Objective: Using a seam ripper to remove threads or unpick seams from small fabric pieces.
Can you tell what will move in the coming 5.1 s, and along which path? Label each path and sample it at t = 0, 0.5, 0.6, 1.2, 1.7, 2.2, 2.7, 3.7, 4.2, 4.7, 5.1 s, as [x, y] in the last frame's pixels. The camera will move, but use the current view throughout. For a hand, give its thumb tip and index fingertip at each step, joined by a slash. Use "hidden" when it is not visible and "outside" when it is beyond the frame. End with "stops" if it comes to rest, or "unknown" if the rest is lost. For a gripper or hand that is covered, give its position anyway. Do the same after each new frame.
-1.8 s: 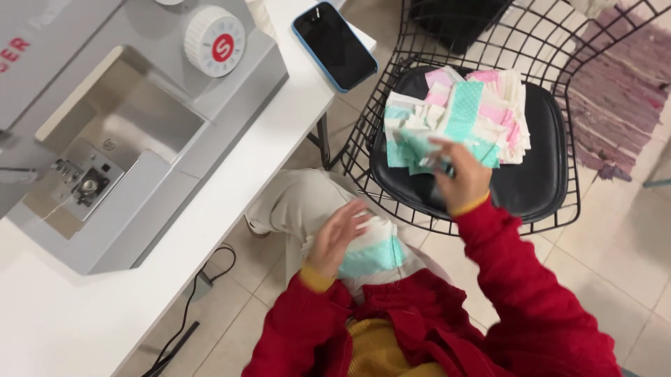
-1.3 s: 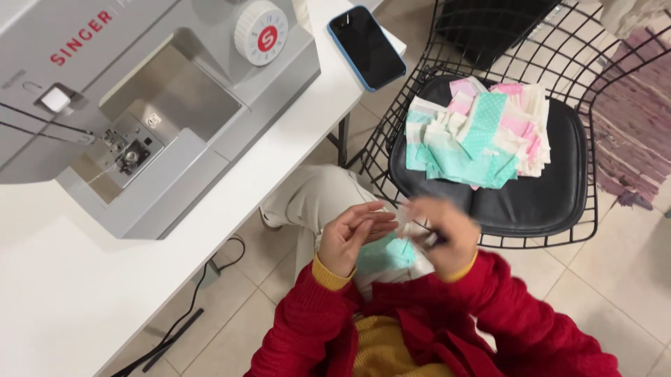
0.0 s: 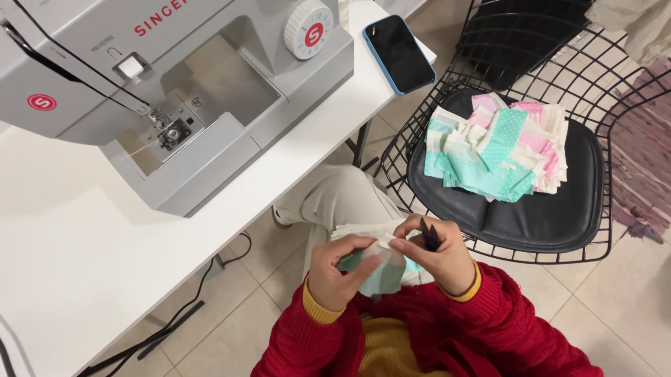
black thread snips: [429, 235] [399, 255] [398, 255] [398, 253] [400, 256] [403, 255] [408, 261] [393, 235] [394, 221] [369, 246] [366, 247]
teal and white fabric piece: [377, 264] [372, 257] [371, 258] [371, 257] [370, 255] [372, 255] [373, 264] [359, 247] [358, 239] [355, 217] [353, 217]
left hand: [379, 256]/[373, 245] [363, 247]/[366, 239] [362, 248]/[366, 241] [367, 249]/[369, 238] [366, 252]/[370, 245] [370, 256]/[371, 248] [364, 255]/[369, 248] [348, 253]/[343, 245] [344, 249]/[344, 243] [342, 243]/[344, 234] [341, 244]/[344, 235]
right hand: [395, 245]/[398, 243] [393, 267]/[397, 246] [389, 270]/[395, 250] [385, 264]/[391, 249] [383, 268]/[390, 255] [385, 261]/[393, 256] [388, 275]/[395, 247] [365, 252]/[364, 233] [371, 234]/[370, 216] [356, 255]/[364, 244] [351, 253]/[360, 245]

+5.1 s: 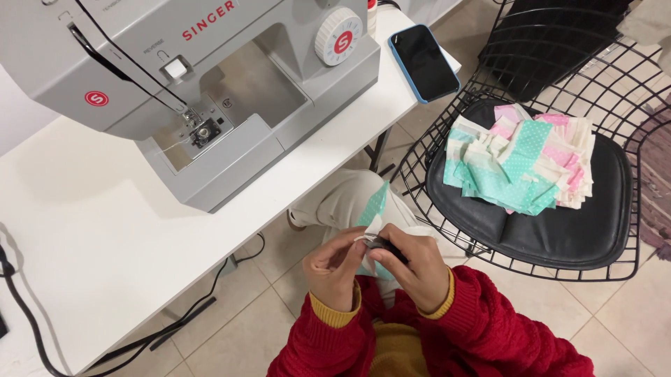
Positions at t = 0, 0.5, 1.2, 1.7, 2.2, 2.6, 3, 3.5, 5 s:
black thread snips: [386, 247] [386, 247] [386, 247] [385, 244] [385, 247] [384, 243] [422, 288] [455, 253] [514, 165]
teal and white fabric piece: [374, 217] [375, 217] [372, 218] [364, 215] [372, 215] [374, 215] [386, 282] [397, 251] [409, 263]
teal and white fabric piece: [526, 149] [526, 149] [526, 149] [526, 149] [526, 149] [526, 149] [526, 149] [526, 149] [539, 135]
left hand: [360, 243]/[364, 234] [360, 245]/[362, 236] [361, 247]/[361, 237] [352, 240]/[352, 232] [360, 242]/[362, 233] [363, 243]/[364, 236] [392, 284]/[383, 267] [358, 247]/[353, 239] [319, 213]/[325, 216]
right hand: [371, 252]/[379, 245] [372, 249]/[381, 250] [373, 250]/[374, 245] [372, 250]/[386, 254] [374, 248]/[381, 254] [379, 247]/[378, 253] [411, 289]/[406, 266] [439, 251]/[450, 245] [500, 163]/[516, 154]

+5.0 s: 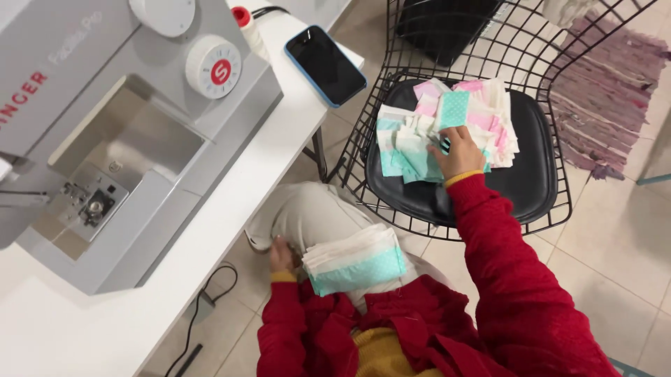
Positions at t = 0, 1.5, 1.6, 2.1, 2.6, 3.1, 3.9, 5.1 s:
black thread snips: [445, 145] [428, 199] [434, 204] [370, 250] [355, 253] [346, 257] stops
teal and white fabric piece: [452, 117] [366, 265] [354, 250] [309, 261] [284, 266] [250, 278] [245, 285] [243, 285]
left hand: [275, 234]/[283, 234] [359, 240]/[360, 229] [354, 241]/[356, 231] [341, 255]/[344, 245] [329, 258]/[330, 250] [320, 262]/[320, 252] [319, 266]/[319, 259] [317, 268]/[316, 260]
right hand: [431, 145]/[444, 133] [402, 210]/[404, 194] [408, 208]/[411, 186] [356, 262]/[366, 246] [340, 263]/[345, 256] [332, 269]/[341, 254] [327, 275]/[338, 264] [327, 271]/[339, 264]

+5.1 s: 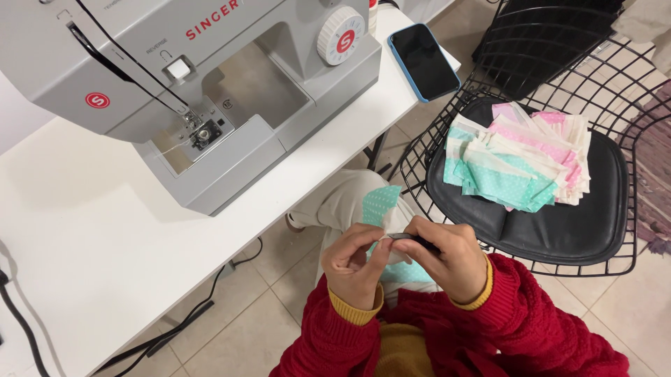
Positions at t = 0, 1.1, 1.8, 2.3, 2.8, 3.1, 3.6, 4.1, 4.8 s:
black thread snips: [413, 241] [420, 240] [423, 243] [426, 246] [443, 234] [478, 222] [419, 240] [417, 254] [414, 250]
teal and white fabric piece: [384, 213] [380, 206] [391, 208] [392, 213] [412, 220] [413, 246] [383, 270] [382, 263] [382, 257]
left hand: [388, 242]/[388, 235] [385, 233]/[386, 224] [393, 239]/[394, 229] [396, 243]/[398, 235] [400, 240]/[401, 231] [390, 257]/[382, 238] [391, 256]/[384, 244] [376, 243]/[379, 233] [381, 245]/[383, 236]
right hand: [397, 247]/[407, 243] [402, 246]/[416, 238] [404, 248]/[415, 245] [407, 246]/[415, 250] [413, 256]/[424, 215] [447, 225]/[452, 213] [396, 244]/[398, 235] [403, 263]/[413, 243] [397, 262]/[408, 245]

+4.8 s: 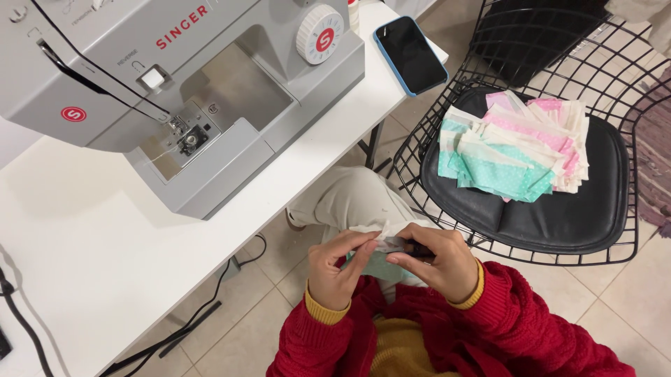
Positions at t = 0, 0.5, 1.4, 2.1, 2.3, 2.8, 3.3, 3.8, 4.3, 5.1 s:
black thread snips: [407, 247] [409, 247] [408, 250] [413, 250] [415, 252] [443, 281] [471, 201] [505, 146] [513, 158] [466, 232]
teal and white fabric piece: [377, 254] [380, 256] [376, 253] [381, 257] [382, 258] [395, 302] [410, 239] [447, 271] stops
teal and white fabric piece: [506, 165] [506, 165] [506, 165] [506, 165] [506, 165] [506, 165] [506, 165] [524, 151] [518, 145] [440, 222]
left hand: [373, 243]/[375, 234] [376, 245]/[377, 231] [377, 247]/[376, 240] [381, 251]/[380, 244] [382, 253]/[382, 246] [357, 284]/[361, 280] [374, 224]/[377, 213] [332, 223]/[335, 215] [405, 209]/[402, 184] [434, 214]/[440, 205]
right hand: [390, 259]/[401, 243] [390, 259]/[400, 243] [391, 258]/[398, 251] [395, 257]/[402, 253] [398, 256]/[405, 253] [435, 310]/[429, 291] [459, 210]/[463, 199] [482, 143]/[491, 134] [490, 154]/[496, 151] [455, 241]/[460, 215]

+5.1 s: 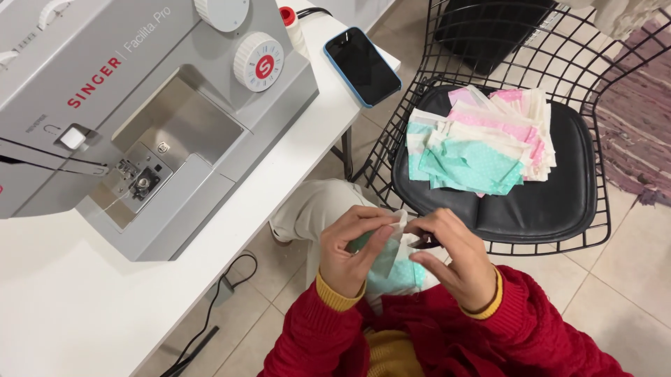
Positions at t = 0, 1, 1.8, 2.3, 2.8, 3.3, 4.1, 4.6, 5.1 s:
black thread snips: [424, 242] [422, 253] [417, 256] [422, 253] [417, 241] [400, 252] [382, 259] [371, 260] [374, 260]
teal and white fabric piece: [384, 243] [381, 269] [377, 270] [377, 271] [363, 274] [365, 288] [336, 246] [330, 239] [339, 236]
left hand: [388, 229]/[393, 220] [388, 247]/[390, 237] [388, 250]/[389, 240] [389, 253]/[389, 241] [321, 245]/[326, 237] [360, 279]/[363, 252] [348, 264]/[348, 257] [348, 268]/[346, 258] [350, 262]/[348, 254]
right hand: [415, 252]/[414, 227] [402, 268]/[410, 249] [402, 270]/[405, 257] [401, 260]/[407, 255] [401, 270]/[392, 248] [385, 269]/[376, 244] [368, 276]/[375, 258] [358, 271]/[368, 266] [359, 264]/[370, 266]

